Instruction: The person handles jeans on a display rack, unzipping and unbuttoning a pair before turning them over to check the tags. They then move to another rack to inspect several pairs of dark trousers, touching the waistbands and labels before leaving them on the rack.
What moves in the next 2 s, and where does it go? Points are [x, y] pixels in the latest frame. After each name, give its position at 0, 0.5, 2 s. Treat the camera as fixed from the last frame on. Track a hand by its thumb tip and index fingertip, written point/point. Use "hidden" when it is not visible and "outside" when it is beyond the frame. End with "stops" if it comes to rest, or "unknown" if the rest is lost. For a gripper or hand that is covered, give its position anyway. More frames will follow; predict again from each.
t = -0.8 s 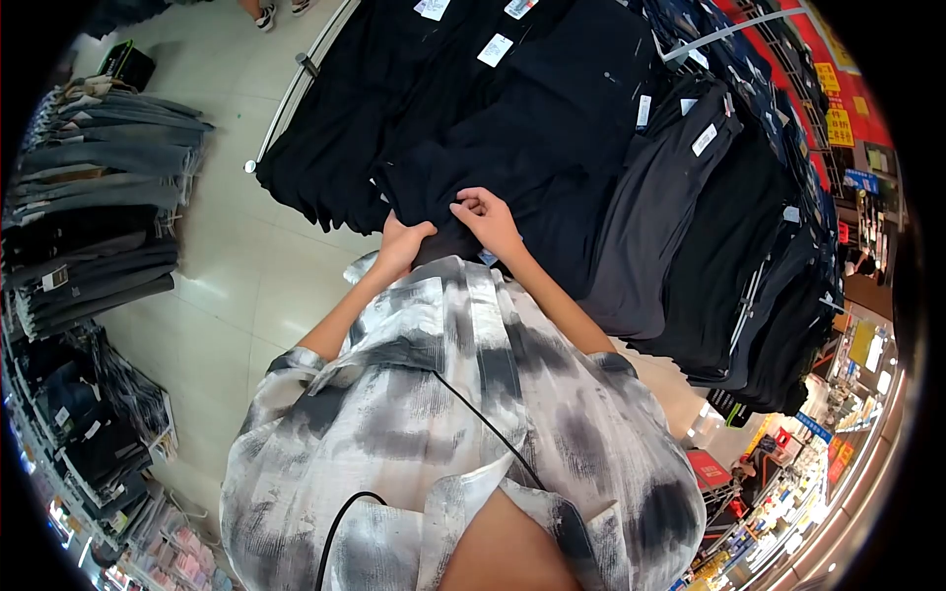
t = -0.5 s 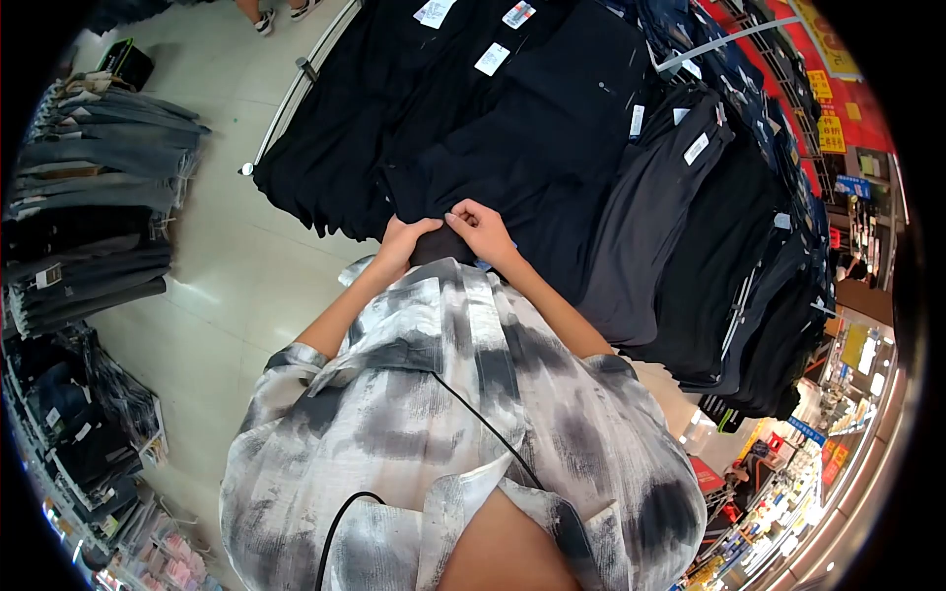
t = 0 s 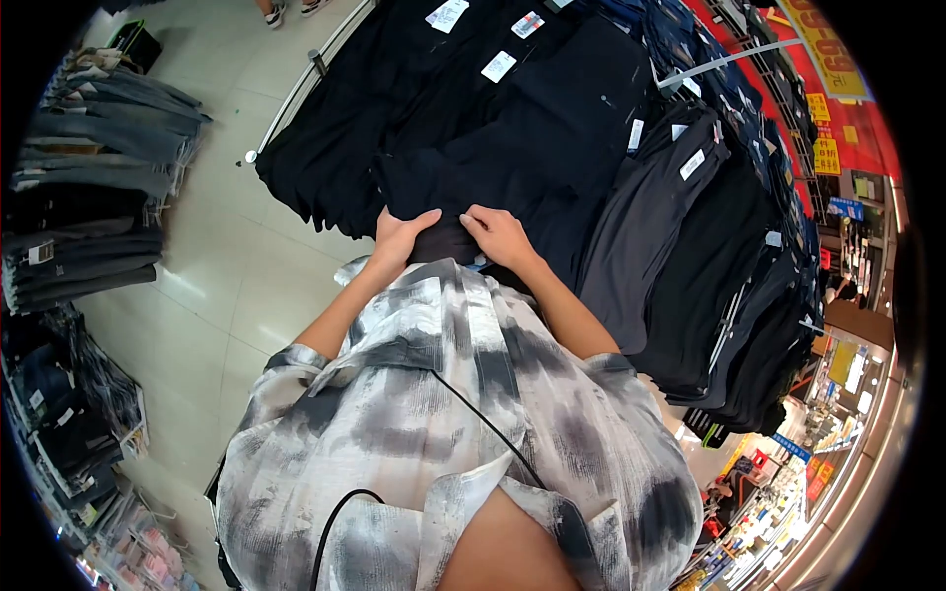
left hand: [437, 212]/[421, 194] [444, 218]/[426, 196] [499, 248]/[488, 205]
right hand: [464, 219]/[472, 226] [461, 224]/[468, 229] [471, 190]/[480, 171]

